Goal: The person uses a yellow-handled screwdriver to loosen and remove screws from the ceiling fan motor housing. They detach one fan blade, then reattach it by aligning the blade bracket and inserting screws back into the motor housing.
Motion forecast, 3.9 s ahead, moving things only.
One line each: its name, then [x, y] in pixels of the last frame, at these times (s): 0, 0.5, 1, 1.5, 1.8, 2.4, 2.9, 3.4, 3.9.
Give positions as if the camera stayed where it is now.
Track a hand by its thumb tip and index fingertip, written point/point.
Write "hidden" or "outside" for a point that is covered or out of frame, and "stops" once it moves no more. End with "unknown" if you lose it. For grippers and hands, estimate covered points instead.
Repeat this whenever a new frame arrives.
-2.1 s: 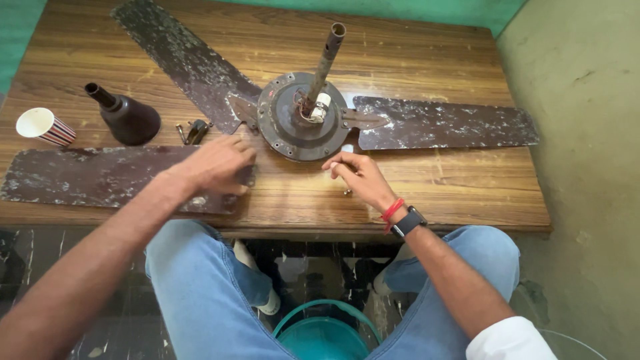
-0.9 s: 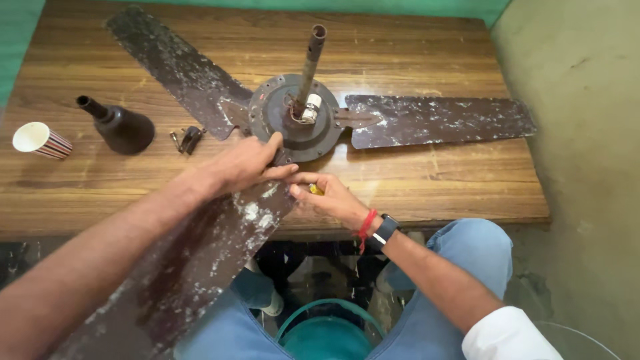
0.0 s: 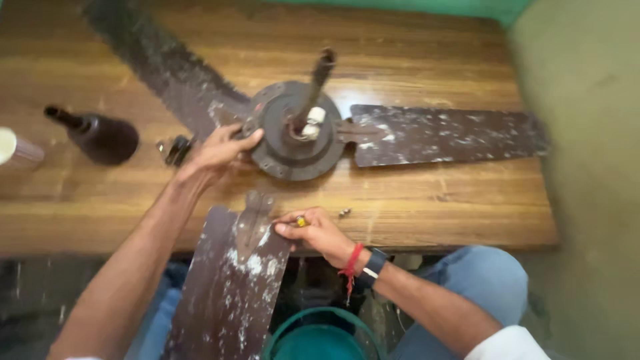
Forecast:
brown fan blade with chipped paint: [230, 295] [219, 272] [231, 275] [232, 271] [231, 269] [230, 266] [231, 264] [226, 263] [224, 263]
left hand: [260, 129]/[258, 130] [275, 135]/[278, 131] [252, 160]/[244, 171] [265, 197]/[263, 203] [269, 197]/[267, 202] stops
right hand: [279, 225]/[272, 226] [278, 219]/[273, 217] [284, 222]/[279, 225] [284, 218]/[278, 218] [283, 219]/[281, 218] [280, 218]/[279, 209] stops

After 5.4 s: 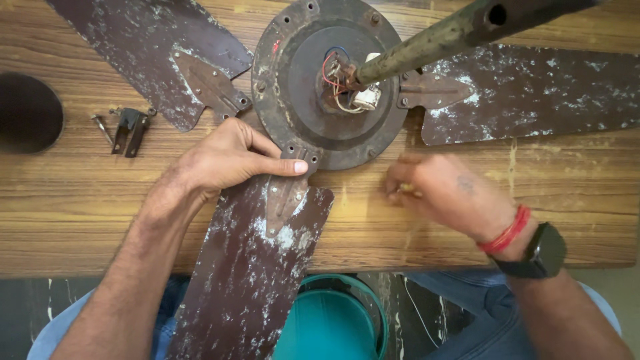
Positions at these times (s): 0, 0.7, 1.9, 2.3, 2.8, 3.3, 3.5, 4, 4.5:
brown fan blade with chipped paint: [252, 270] [254, 270] [244, 275] [238, 281] [242, 279] stops
yellow-handled screwdriver: [408, 188] [409, 179] [406, 165] [379, 171] [355, 185] stops
small metal screw: hidden [398, 177] [362, 161] [327, 159] hidden hidden hidden hidden hidden
right hand: [392, 199]/[389, 189] [396, 186]/[394, 177] [368, 172]/[360, 154] [334, 165]/[331, 152] [319, 180]/[318, 153] [316, 178]/[318, 151] [316, 179]/[319, 153] stops

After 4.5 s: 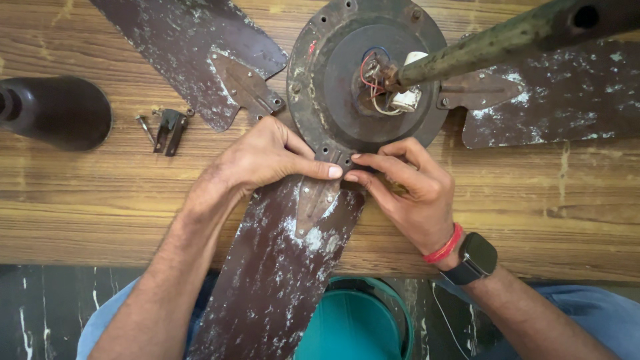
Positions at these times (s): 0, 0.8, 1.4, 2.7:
yellow-handled screwdriver: [396, 186] [396, 183] [395, 179] [376, 165]
left hand: [333, 177]/[325, 170] [334, 174]/[326, 168] [335, 175]/[327, 167] [345, 165]/[336, 154]
right hand: [355, 177]/[361, 154] [355, 175]/[361, 153] [356, 174]/[360, 153] [332, 155]/[323, 139]

